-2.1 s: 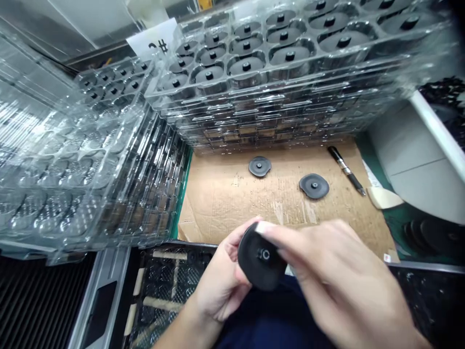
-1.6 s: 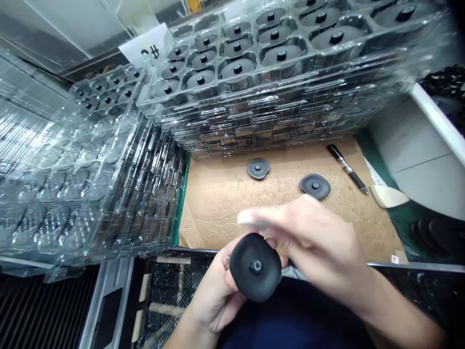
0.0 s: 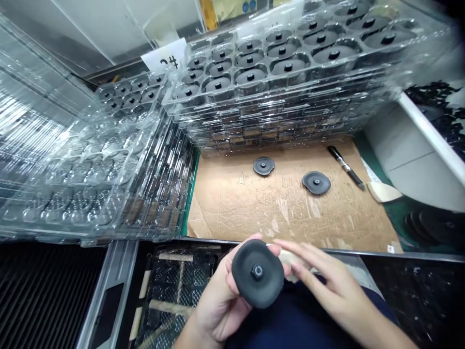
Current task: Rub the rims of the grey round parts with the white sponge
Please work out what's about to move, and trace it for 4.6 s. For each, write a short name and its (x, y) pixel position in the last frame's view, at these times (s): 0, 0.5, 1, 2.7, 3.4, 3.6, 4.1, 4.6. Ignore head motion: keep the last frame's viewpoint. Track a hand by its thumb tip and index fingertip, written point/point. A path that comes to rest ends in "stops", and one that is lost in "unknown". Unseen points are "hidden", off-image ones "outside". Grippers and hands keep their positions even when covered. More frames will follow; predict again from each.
dark grey round plastic part: (257, 273) (264, 285) (264, 291) (253, 276) (243, 251) (248, 255) (248, 279) (234, 286)
white wedge sponge: (290, 261) (271, 261) (227, 268) (238, 264) (281, 207) stops
left hand: (245, 280)/(261, 240) (255, 283)/(270, 244) (258, 281)/(266, 234) (250, 269)/(260, 238) (242, 276)/(220, 214) (262, 280)/(212, 226) (269, 316)/(231, 227) (220, 285)/(225, 292)
right hand: (296, 257)/(280, 236) (291, 276)/(258, 271) (296, 293)/(255, 278) (269, 271)/(240, 261) (288, 238)/(274, 232) (287, 246)/(276, 236) (268, 301)/(255, 278) (277, 247)/(271, 236)

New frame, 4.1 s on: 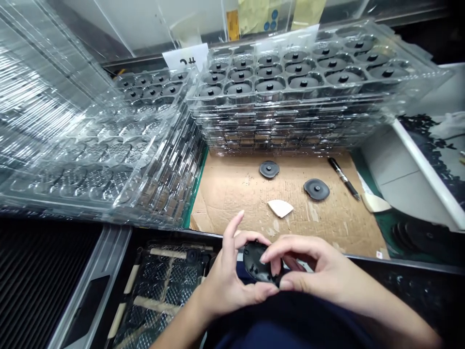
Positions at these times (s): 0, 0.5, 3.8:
dark grey round plastic part: (259, 263) (236, 276) hidden
left hand: (276, 297)/(245, 216) (224, 274)/(227, 282) (331, 286)/(346, 249)
right hand: (278, 281)/(265, 263) (279, 244)/(272, 234) unknown

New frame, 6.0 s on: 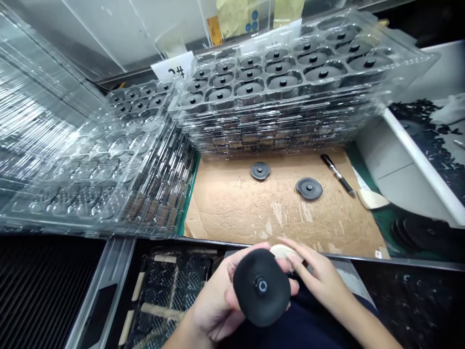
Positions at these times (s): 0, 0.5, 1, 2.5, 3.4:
dark grey round plastic part: (262, 286) (268, 284) (270, 294) (415, 256) (271, 271)
white wedge sponge: (283, 254) (304, 232) (279, 219) stops
left hand: (242, 309)/(269, 250) (264, 293)/(281, 248) (240, 252)/(301, 271) (289, 252)/(312, 261) (275, 284)/(281, 253)
right hand: (297, 252)/(287, 235) (319, 238)/(298, 227) (306, 240)/(291, 213) (385, 249)/(415, 230) unknown

